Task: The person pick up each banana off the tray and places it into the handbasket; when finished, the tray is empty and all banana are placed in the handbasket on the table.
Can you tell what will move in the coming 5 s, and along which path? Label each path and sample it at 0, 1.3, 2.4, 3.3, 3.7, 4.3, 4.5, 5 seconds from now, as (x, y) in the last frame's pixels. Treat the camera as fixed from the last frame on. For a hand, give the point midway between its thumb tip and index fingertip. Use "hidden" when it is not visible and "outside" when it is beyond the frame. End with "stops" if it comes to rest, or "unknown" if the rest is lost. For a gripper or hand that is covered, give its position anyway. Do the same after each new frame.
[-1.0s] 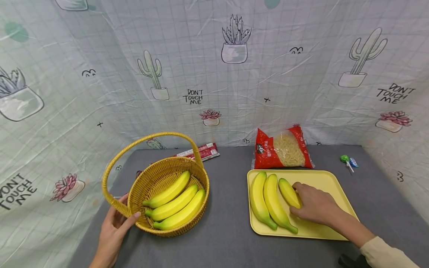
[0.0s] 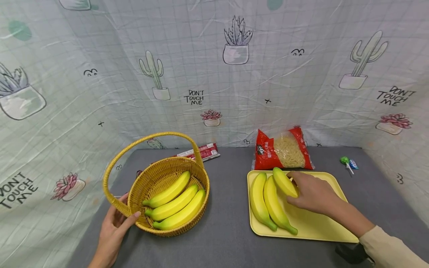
yellow banana: (290, 189) (267, 172) (237, 169) (213, 171) (203, 175) (183, 185) (177, 188) (169, 198)
right hand: (286, 189) (262, 172) (233, 172) (210, 172) (200, 176) (182, 186) (176, 190) (166, 200)

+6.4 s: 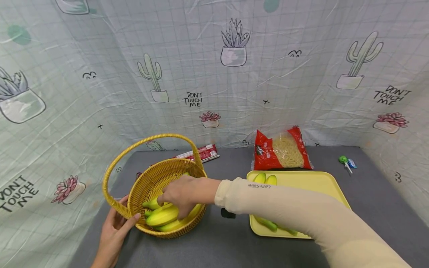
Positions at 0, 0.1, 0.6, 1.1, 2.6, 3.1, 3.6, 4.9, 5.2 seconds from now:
yellow banana: (272, 181) (272, 181) (272, 181) (272, 181) (272, 181) (272, 181) (274, 207) (287, 195) (285, 192)
right hand: (168, 215) (167, 212) (167, 200) (176, 190) (241, 187) (261, 188) (271, 195) (284, 198) (282, 194)

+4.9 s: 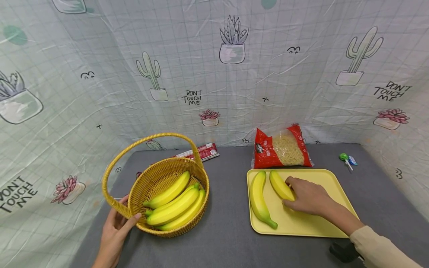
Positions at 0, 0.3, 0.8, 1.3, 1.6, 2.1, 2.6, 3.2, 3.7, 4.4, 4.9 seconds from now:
yellow banana: (286, 193) (285, 190) (268, 182) (250, 181) (235, 177) (207, 182) (173, 187) (155, 187) (157, 184) (159, 187) (161, 186)
right hand: (284, 195) (282, 192) (266, 184) (250, 185) (236, 181) (209, 184) (175, 190) (155, 189) (158, 187) (159, 187) (159, 182)

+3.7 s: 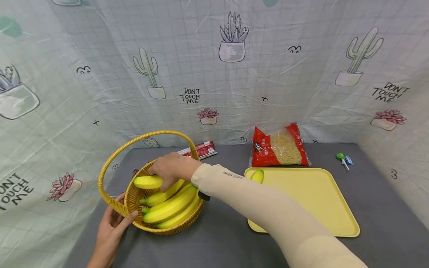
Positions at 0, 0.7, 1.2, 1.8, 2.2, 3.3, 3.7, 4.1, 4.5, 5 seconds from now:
yellow banana: (154, 182) (157, 185) (159, 185) (164, 183) stops
yellow banana: (257, 177) (257, 177) (257, 177) (257, 177) (257, 177) (257, 177) (257, 177) (257, 177) (257, 177) (256, 196)
right hand: (156, 185) (156, 185) (157, 180) (166, 177) (178, 175) (219, 171) (234, 176) (249, 183) (258, 188) (253, 194)

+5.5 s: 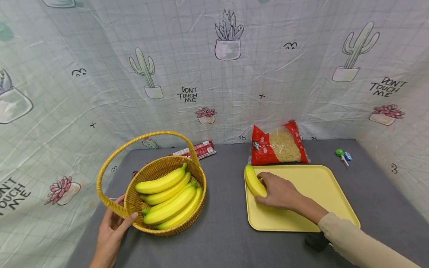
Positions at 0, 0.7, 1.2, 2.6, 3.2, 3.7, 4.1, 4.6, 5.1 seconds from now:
yellow banana: (258, 188) (256, 188) (249, 185) (224, 175) (205, 178) (186, 187) (167, 192) (157, 195) (159, 196)
right hand: (256, 190) (257, 190) (251, 186) (231, 177) (215, 179) (197, 186) (179, 191) (164, 191) (163, 194)

